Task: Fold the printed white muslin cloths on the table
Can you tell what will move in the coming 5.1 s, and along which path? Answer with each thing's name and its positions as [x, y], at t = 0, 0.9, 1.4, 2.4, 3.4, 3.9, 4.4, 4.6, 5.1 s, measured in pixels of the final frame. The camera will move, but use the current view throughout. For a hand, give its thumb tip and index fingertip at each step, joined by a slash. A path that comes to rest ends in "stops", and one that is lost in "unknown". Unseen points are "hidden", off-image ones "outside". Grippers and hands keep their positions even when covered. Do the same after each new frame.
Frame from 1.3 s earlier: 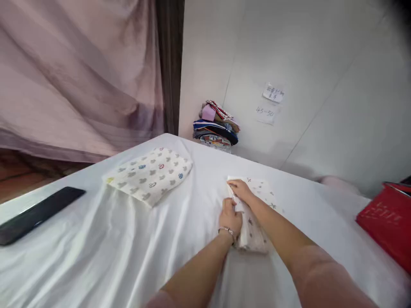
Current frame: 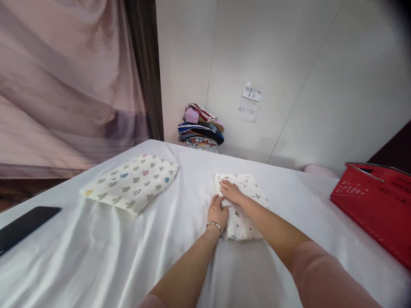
folded white muslin cloth with small prints: [243, 204] [245, 204] [273, 214] [280, 215] [277, 215] [276, 214] [274, 214] [268, 219] [266, 222]
left hand: [223, 208]/[224, 198] [223, 207]/[225, 198] [247, 229]/[252, 228] [233, 212]/[236, 204] [233, 211]/[233, 196] [232, 207]/[235, 203] unknown
right hand: [221, 188]/[218, 183] [275, 222]/[274, 211] [281, 211]/[278, 203] [246, 204]/[242, 204] [251, 222]/[245, 212] [315, 257]/[309, 246] [305, 242]/[305, 228] [308, 241]/[305, 227] [283, 236]/[279, 220]

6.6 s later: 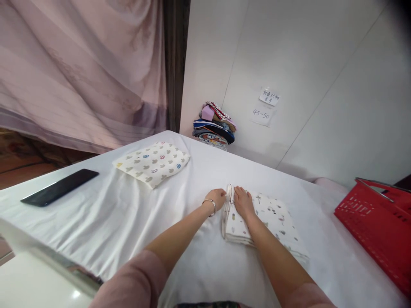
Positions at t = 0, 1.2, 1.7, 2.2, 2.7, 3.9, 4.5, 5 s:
left hand: [224, 197]/[226, 195] [226, 185]/[227, 186] [230, 201]/[228, 204] [232, 207]/[230, 210] [235, 212]/[231, 218] [235, 211]/[229, 209] [232, 209]/[231, 213] [230, 212]/[228, 213]

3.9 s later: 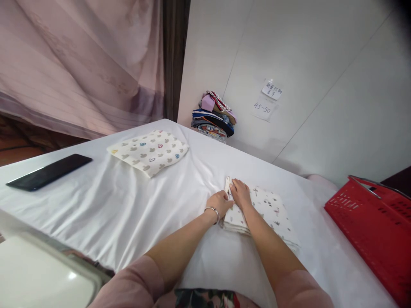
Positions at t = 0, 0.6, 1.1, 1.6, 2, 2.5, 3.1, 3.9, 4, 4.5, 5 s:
left hand: [233, 202]/[227, 201] [229, 201]/[228, 204] [228, 203]/[226, 204] [229, 201]/[227, 201] [228, 201]/[227, 202] [228, 202]/[225, 205] [227, 202]/[224, 208] [231, 214]/[225, 224] [229, 213]/[224, 224] [230, 213]/[223, 223] [244, 207]/[242, 194]
right hand: [231, 185]/[231, 180] [231, 185]/[230, 180] [230, 186]/[231, 180] [230, 185]/[230, 180] [228, 189]/[231, 180] [228, 187]/[232, 179] [230, 199]/[231, 191] [231, 197]/[232, 190] [230, 198]/[231, 190] [228, 200]/[231, 190] unknown

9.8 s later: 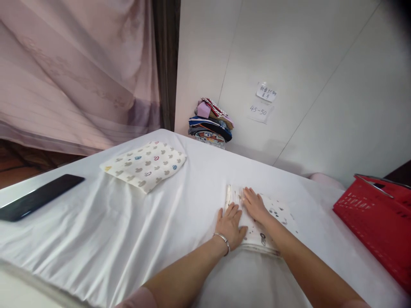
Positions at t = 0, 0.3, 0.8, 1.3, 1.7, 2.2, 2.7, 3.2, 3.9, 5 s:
folded white muslin cloth with small prints: [259, 218] [260, 220] [263, 219] [267, 226] [271, 229] stops
left hand: [247, 228]/[243, 212] [247, 227]/[243, 212] [248, 225]/[244, 213] [228, 227]/[228, 226] [226, 237]/[228, 237] [233, 243]/[228, 241] [231, 241]/[228, 242] [230, 234]/[226, 240] [232, 246]/[236, 237] [232, 240]/[236, 233]
right hand: [245, 198]/[243, 190] [263, 209]/[265, 201] [265, 215]/[262, 206] [263, 231]/[256, 221] [243, 243]/[237, 233] [248, 235]/[241, 232] [246, 240]/[239, 235] [243, 239]/[240, 236] [248, 235]/[244, 233] [254, 236]/[249, 233]

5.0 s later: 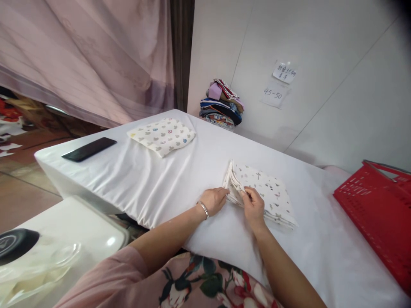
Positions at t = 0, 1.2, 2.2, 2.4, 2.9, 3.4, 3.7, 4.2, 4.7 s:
folded white muslin cloth with small prints: [259, 192] [259, 191] [256, 192] [256, 191] [251, 192] [249, 190] [251, 193] [250, 191] [251, 186]
left hand: [225, 197]/[230, 194] [227, 197]/[222, 196] [231, 193]/[224, 184] [231, 194]/[224, 185] [229, 196]/[224, 189] stops
right hand: [243, 194]/[240, 192] [238, 194]/[238, 190] [233, 200]/[229, 192] [232, 203]/[226, 193] [234, 165]/[233, 164] unknown

